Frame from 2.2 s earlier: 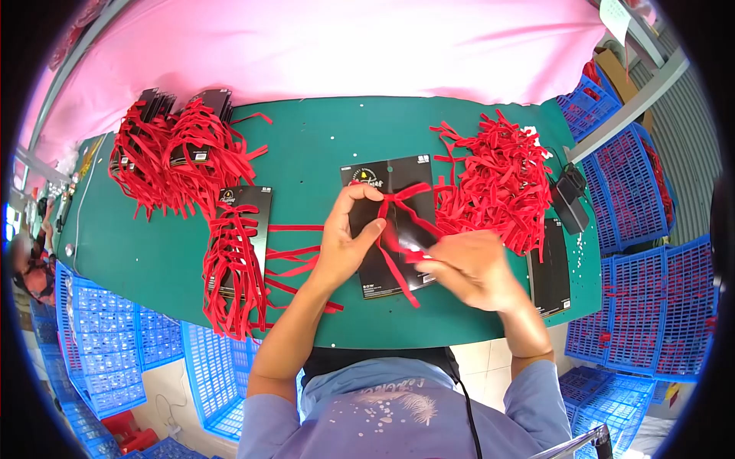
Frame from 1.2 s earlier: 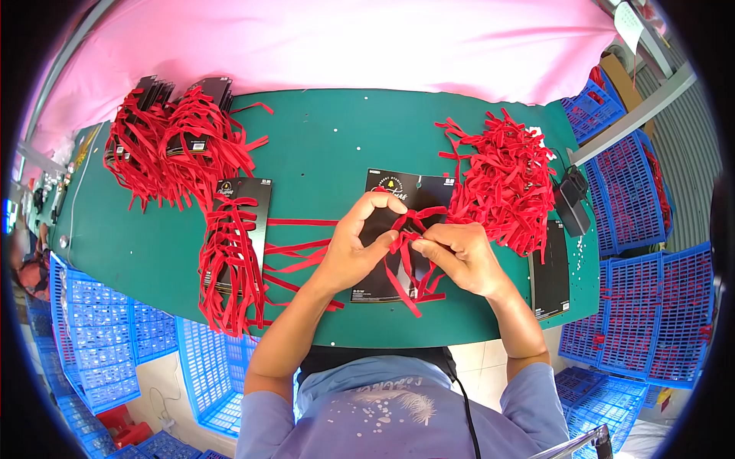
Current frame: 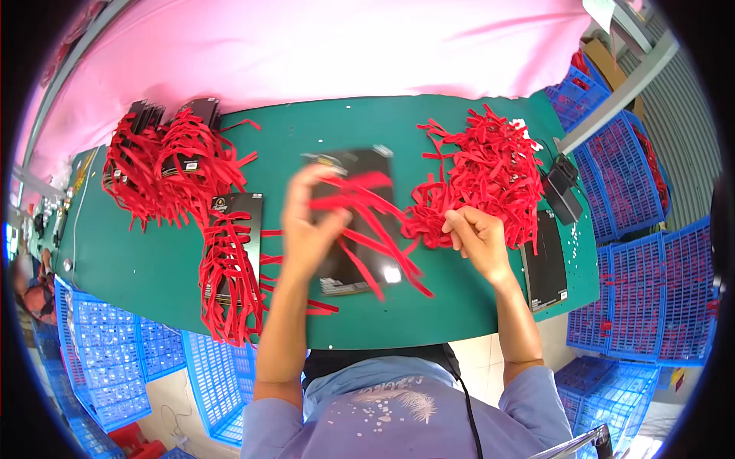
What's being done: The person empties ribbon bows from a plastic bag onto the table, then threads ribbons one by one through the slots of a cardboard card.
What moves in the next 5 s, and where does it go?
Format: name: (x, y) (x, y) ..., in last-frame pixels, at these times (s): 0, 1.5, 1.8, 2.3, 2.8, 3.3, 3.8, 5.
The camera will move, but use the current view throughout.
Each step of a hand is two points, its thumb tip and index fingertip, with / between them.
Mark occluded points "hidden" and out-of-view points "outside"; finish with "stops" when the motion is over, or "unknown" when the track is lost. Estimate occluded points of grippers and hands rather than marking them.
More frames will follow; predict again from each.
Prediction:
black cardboard card: (354, 220) (402, 241) (405, 241) (395, 227) (390, 226) (382, 226) (386, 224) (381, 228)
red ribbon bow: (354, 200) (407, 226) (409, 227) (397, 215) (391, 216) (384, 214) stops
red ribbon bow: (434, 224) (409, 246) (410, 248) (408, 249) (402, 244) (396, 246) (391, 241) (386, 228)
left hand: (347, 213)/(334, 172) (397, 247)/(402, 238) (397, 248)/(404, 241) (388, 236)/(389, 226) (383, 238)/(371, 223) (375, 236)/(360, 222) (380, 241)/(368, 227) (379, 236)/(368, 210)
right hand: (453, 213)/(448, 231) (416, 254)/(421, 235) (422, 258)/(427, 244) (417, 257)/(424, 252) (409, 251)/(417, 247) (406, 254)/(415, 250) (404, 244)/(413, 245) (400, 275)/(413, 265)

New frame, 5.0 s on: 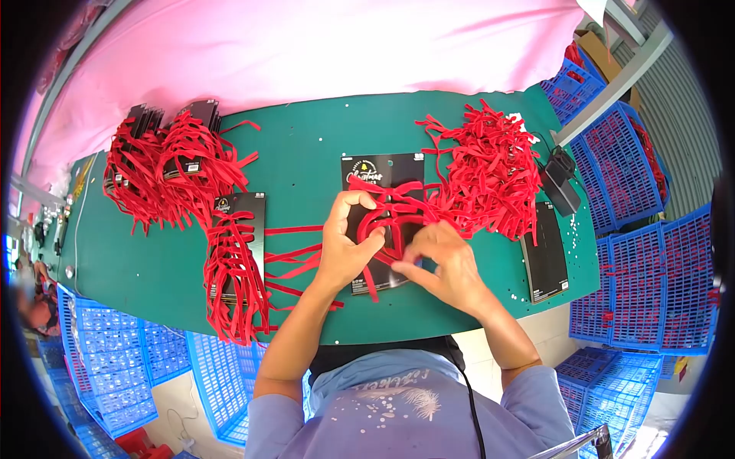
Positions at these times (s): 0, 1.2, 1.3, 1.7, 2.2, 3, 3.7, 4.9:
black cardboard card: (384, 223) (406, 223) (414, 212) (350, 220) (317, 242) (421, 232) (435, 240) (415, 244)
red ribbon bow: (387, 208) (405, 207) (403, 200) (337, 202) (313, 212) (419, 201) (435, 218) (414, 224)
red ribbon bow: (388, 223) (404, 225) (404, 216) (339, 219) (313, 226) (415, 217) (429, 232) (410, 239)
red ribbon bow: hidden hidden hidden (445, 219) (437, 211) (417, 252) (426, 267) (423, 269)
left hand: (381, 230)/(370, 205) (395, 227)/(348, 153) (403, 242)/(375, 172) (344, 252)/(326, 200) (305, 265)/(287, 220) (406, 250)/(406, 253) (414, 267)/(417, 265) (406, 278)/(406, 254)
right hand: (403, 268)/(416, 257) (424, 240)/(444, 196) (430, 231)/(450, 192) (401, 278)/(404, 273) (439, 221)/(445, 209) (421, 266)/(423, 248) (427, 273)/(438, 283) (426, 279)/(443, 288)

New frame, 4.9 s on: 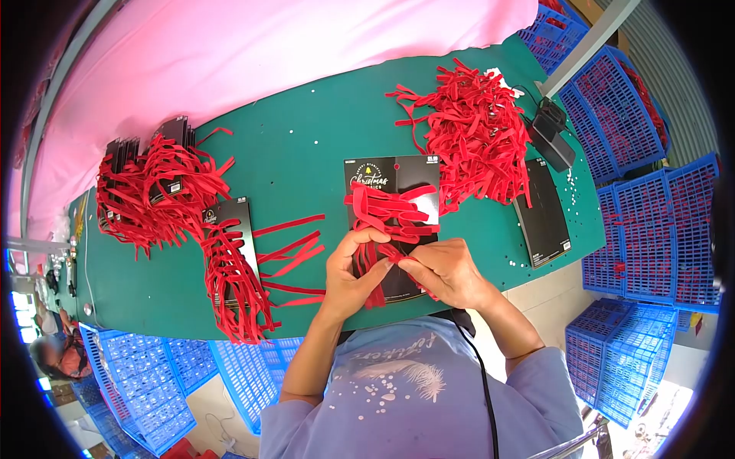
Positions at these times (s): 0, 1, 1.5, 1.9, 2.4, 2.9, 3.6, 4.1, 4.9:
black cardboard card: (393, 227) (389, 233) (395, 231) (411, 231) (347, 220) (329, 227) (417, 219) (418, 217) (387, 191)
red ribbon bow: (388, 208) (389, 216) (393, 208) (412, 210) (336, 198) (318, 202) hidden hidden hidden
red ribbon bow: (387, 223) (388, 229) (391, 224) (410, 225) (338, 211) (323, 215) hidden hidden hidden
red ribbon bow: (395, 258) (397, 258) (393, 241) (416, 245) (345, 224) (330, 228) hidden hidden hidden
red ribbon bow: hidden hidden hidden hidden hidden (438, 190) (426, 228) (415, 246) (405, 252)
left hand: (389, 263)/(384, 239) (388, 273)/(385, 243) (390, 263)/(358, 197) (402, 257)/(379, 200) (328, 236)/(309, 194) (317, 248)/(320, 232) (407, 221)/(407, 220) (405, 239)/(397, 225) (371, 228)/(364, 217)
right hand: (405, 265)/(425, 271) (408, 255)/(415, 267) (472, 222)/(478, 211) (429, 256)/(441, 244) (477, 221)/(478, 215) (450, 192)/(453, 187) (448, 252)/(453, 248) (427, 252)/(436, 269) (392, 248)/(401, 256)

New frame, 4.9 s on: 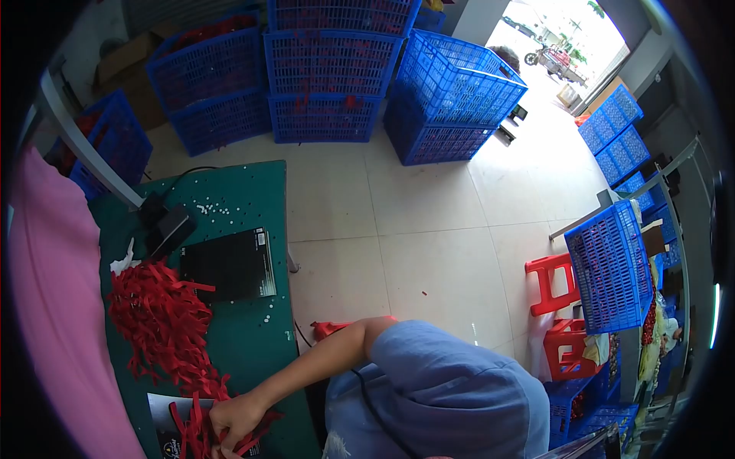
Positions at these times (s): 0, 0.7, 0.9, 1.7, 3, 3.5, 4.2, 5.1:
left hand: (223, 448)/(219, 443) (223, 455)/(222, 449) (224, 452)/(221, 447) (220, 445)/(207, 441) (226, 442)/(191, 448) stops
right hand: (229, 453)/(241, 439) (223, 455)/(233, 441) (232, 452)/(243, 446) outside (239, 444)/(245, 435) (235, 441)/(243, 434) (236, 441)/(242, 435) (237, 443)/(252, 438)

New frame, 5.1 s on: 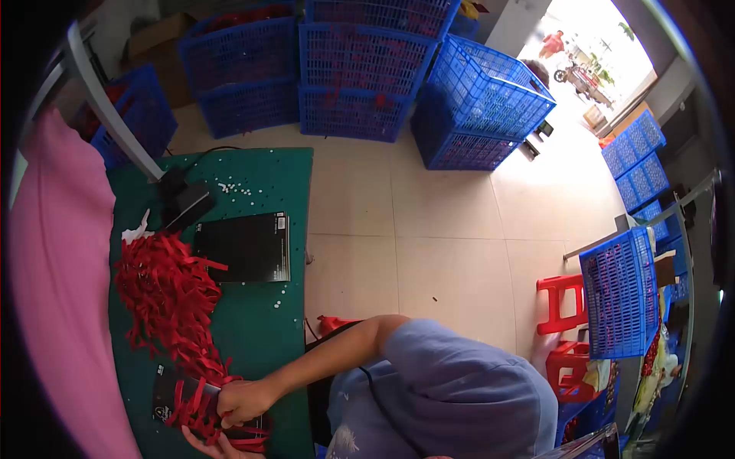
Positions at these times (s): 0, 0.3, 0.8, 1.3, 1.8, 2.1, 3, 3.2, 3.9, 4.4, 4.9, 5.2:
black cardboard card: (204, 407) (203, 405) (186, 416) (182, 412) (179, 406) (178, 405) (180, 437) (180, 440) (183, 439) (180, 438) (192, 420) (198, 414)
red ribbon bow: hidden hidden hidden hidden hidden hidden (164, 434) (166, 438) (168, 439) (167, 437) (181, 415) (185, 407)
red ribbon bow: (233, 429) (234, 425) hidden hidden hidden hidden (195, 448) (197, 447) (197, 439) (195, 438) hidden hidden
red ribbon bow: hidden hidden hidden hidden hidden hidden (208, 379) (208, 379) (211, 344) (207, 346) (210, 404) (209, 410)
left hand: (221, 428)/(185, 427) (216, 428)/(183, 427) (214, 428)/(182, 426) (207, 429)/(181, 426) (203, 427)/(177, 426) (203, 427)/(176, 421) (194, 458)/(175, 454) (193, 452)/(174, 451) (195, 446)/(184, 444) (197, 447)/(187, 443) (220, 426)/(213, 425) (215, 427)/(215, 424)
right hand: (228, 427)/(244, 424) (228, 424)/(245, 422) (232, 426)/(214, 411) (218, 436)/(217, 425) (211, 429)/(212, 424) (210, 423)/(214, 424) (227, 387)/(221, 381) (212, 378)/(205, 375) (214, 328)/(207, 332) (213, 342)/(203, 336) (206, 417)/(204, 415) (206, 415)/(186, 416)

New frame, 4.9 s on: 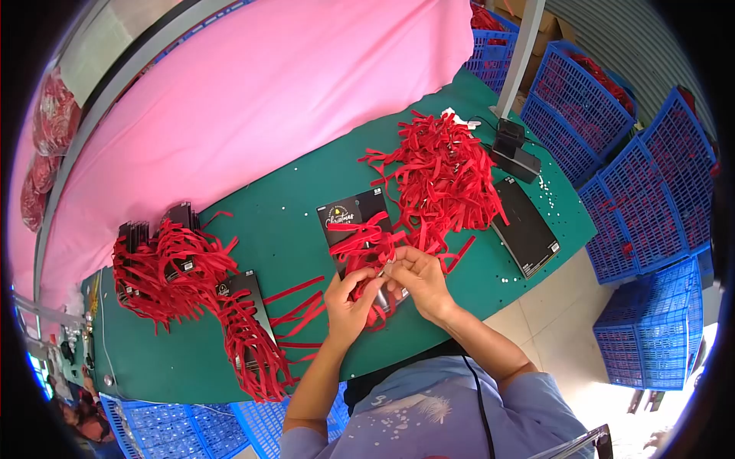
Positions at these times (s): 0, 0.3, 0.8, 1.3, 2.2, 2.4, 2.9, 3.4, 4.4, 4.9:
black cardboard card: (363, 252) (375, 257) (383, 276) (398, 286) (364, 246) (338, 230) (350, 234) (354, 233) (364, 232) (368, 234)
red ribbon bow: (362, 239) (375, 240) hidden hidden hidden (329, 218) (346, 220) (352, 220) (364, 224) (371, 229)
red ribbon bow: hidden hidden hidden hidden hidden (336, 230) (350, 233) (354, 233) (364, 236) (370, 241)
red ribbon bow: hidden hidden hidden hidden hidden (343, 242) (353, 245) (357, 245) (364, 249) (369, 253)
red ribbon bow: hidden hidden hidden hidden hidden (349, 254) (356, 258) (359, 257) (364, 261) (367, 263)
red ribbon bow: (390, 264) (389, 266) (370, 289) (378, 296) (400, 291) (392, 277) (374, 277) (376, 275) (380, 281) (381, 284)
left hand: (376, 283)/(371, 275) (373, 278)/(373, 277) (357, 288)/(356, 272) (376, 294)/(373, 294) (360, 278)/(342, 247) (349, 270)/(324, 239) (359, 275)/(328, 234) (360, 274)/(334, 236) (357, 276)/(341, 242) (362, 283)/(349, 248)
right hand: (389, 268)/(386, 264) (405, 269)/(400, 250) (409, 311)/(414, 297) (404, 315)/(418, 317) (418, 298)/(421, 291) (400, 287)/(409, 283) (376, 283)/(382, 278) (378, 279)/(385, 278) (380, 287)/(386, 286) (379, 284)/(383, 287)

